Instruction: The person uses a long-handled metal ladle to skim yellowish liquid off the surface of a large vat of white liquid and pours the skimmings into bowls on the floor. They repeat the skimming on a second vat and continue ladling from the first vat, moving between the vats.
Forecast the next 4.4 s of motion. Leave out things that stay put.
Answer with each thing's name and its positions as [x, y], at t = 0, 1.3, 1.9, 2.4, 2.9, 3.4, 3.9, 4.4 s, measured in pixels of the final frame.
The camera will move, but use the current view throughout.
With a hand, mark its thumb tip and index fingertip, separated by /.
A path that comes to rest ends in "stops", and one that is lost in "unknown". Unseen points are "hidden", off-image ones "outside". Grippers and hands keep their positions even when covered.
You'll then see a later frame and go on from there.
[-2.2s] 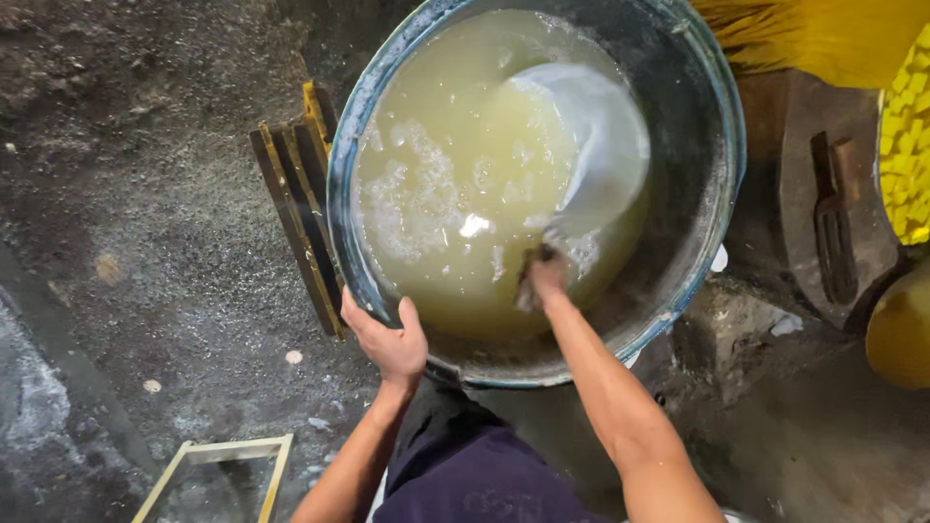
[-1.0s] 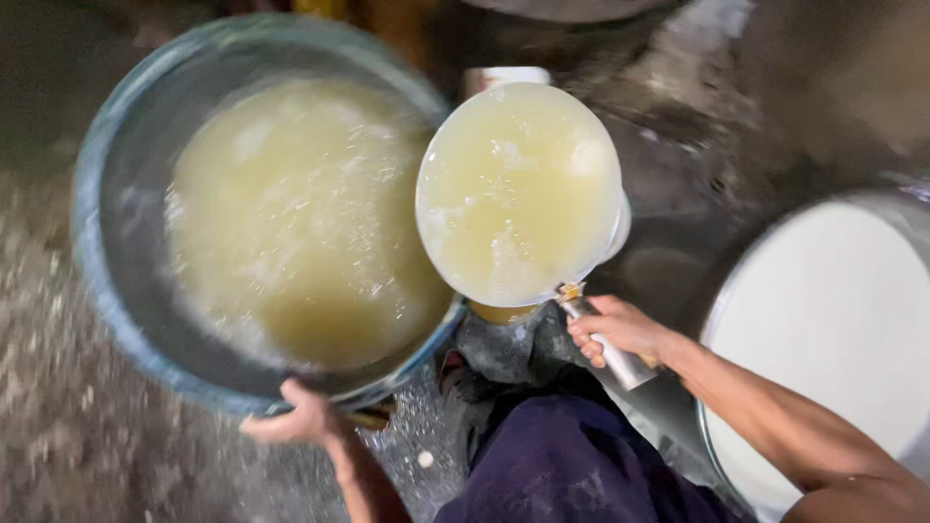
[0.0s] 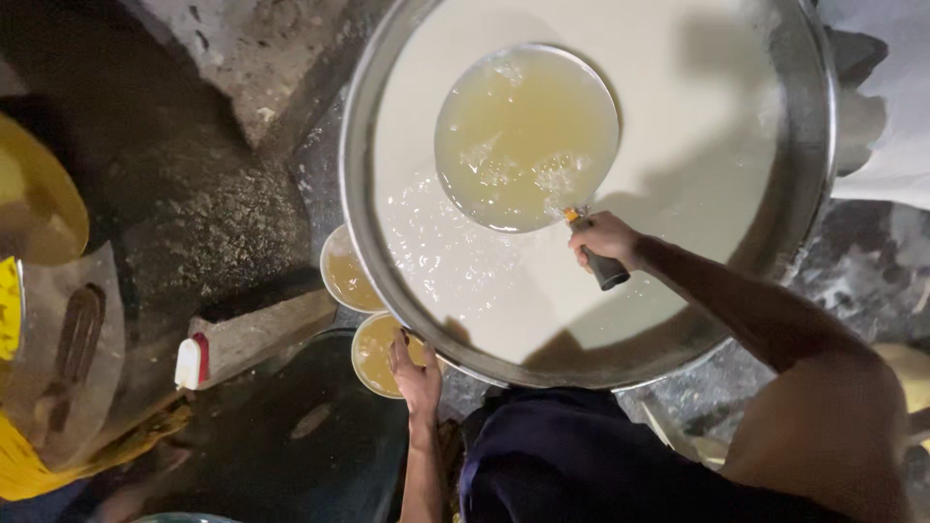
large metal ladle: [532, 148] [626, 129] outside [477, 116] [467, 203] [569, 257] [686, 259] [810, 214]
left hand: [426, 346]/[395, 330] [415, 345]/[386, 330] [441, 371]/[432, 363] [450, 456]/[450, 455] [422, 425]/[429, 426] [433, 415]/[437, 421] [426, 397]/[424, 399] [422, 390]/[412, 388]
right hand: [571, 245]/[578, 248] [639, 229]/[633, 231] [866, 205]/outside [538, 204]/[556, 179] [535, 265]/[541, 233] [628, 329]/[634, 307] [740, 333]/[753, 321] [853, 316]/[893, 299]

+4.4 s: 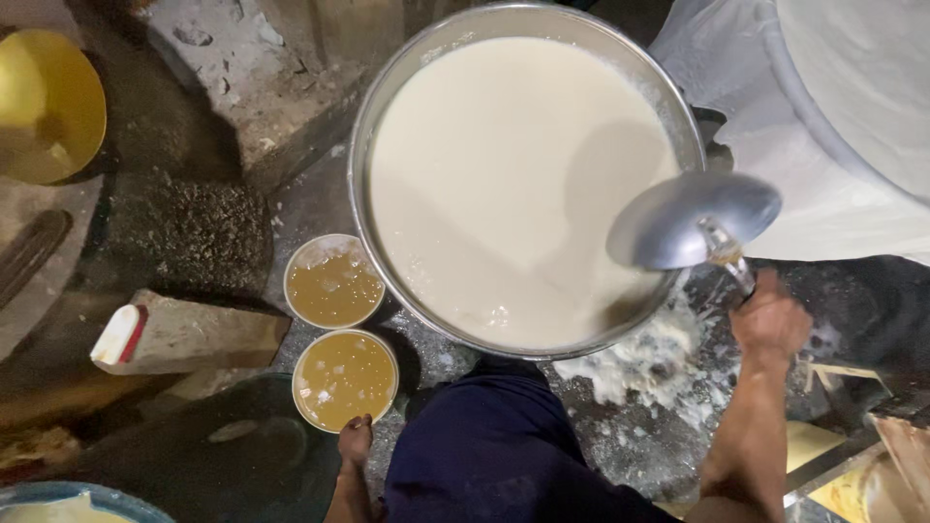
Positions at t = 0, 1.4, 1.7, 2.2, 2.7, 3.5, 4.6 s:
large metal ladle: [697, 222] [624, 275] [588, 303] [507, 304] [435, 242] [525, 99] [427, 188]
left hand: [372, 402]/[359, 408] [371, 400]/[374, 405] [376, 404]/[377, 405] [363, 433]/[370, 442] [364, 441]/[371, 450] [384, 472]/[394, 482] [383, 451]/[391, 455]
right hand: [739, 297]/[761, 280] [641, 343]/[652, 340] [611, 372]/[618, 374] [543, 385]/[559, 369] [475, 321]/[481, 312] [486, 132]/[503, 129] [447, 261]/[462, 251]

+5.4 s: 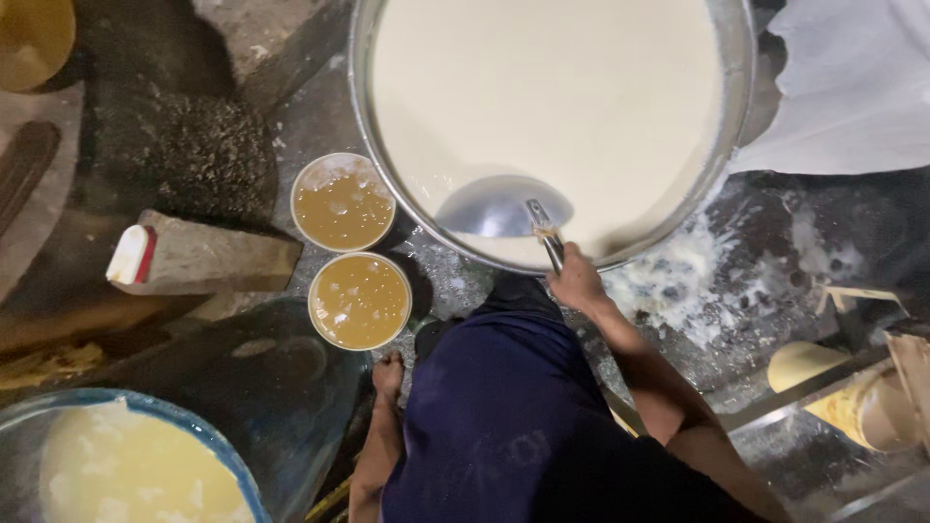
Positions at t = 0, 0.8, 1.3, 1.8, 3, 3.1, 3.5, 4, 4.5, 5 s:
large metal ladle: [509, 211] [659, 234] [733, 82] [670, 71] [598, 196] [588, 199] [542, 211] [478, 214] [441, 190] [380, 89]
left hand: [399, 341]/[405, 354] [394, 324]/[396, 333] [391, 326]/[398, 337] [393, 361]/[400, 362] [387, 354]/[393, 363] [386, 357]/[392, 366] [384, 356]/[391, 367] [373, 364]/[383, 372] [371, 365]/[379, 377] [373, 336]/[385, 348]
right hand: [553, 272]/[565, 253] [732, 293]/[735, 274] [788, 173]/[804, 155] [694, 142]/[705, 123] [601, 277]/[625, 269] [588, 282]/[614, 273] [545, 290]/[571, 284] [495, 295]/[514, 287] [455, 277]/[463, 270] [426, 208]/[435, 193]

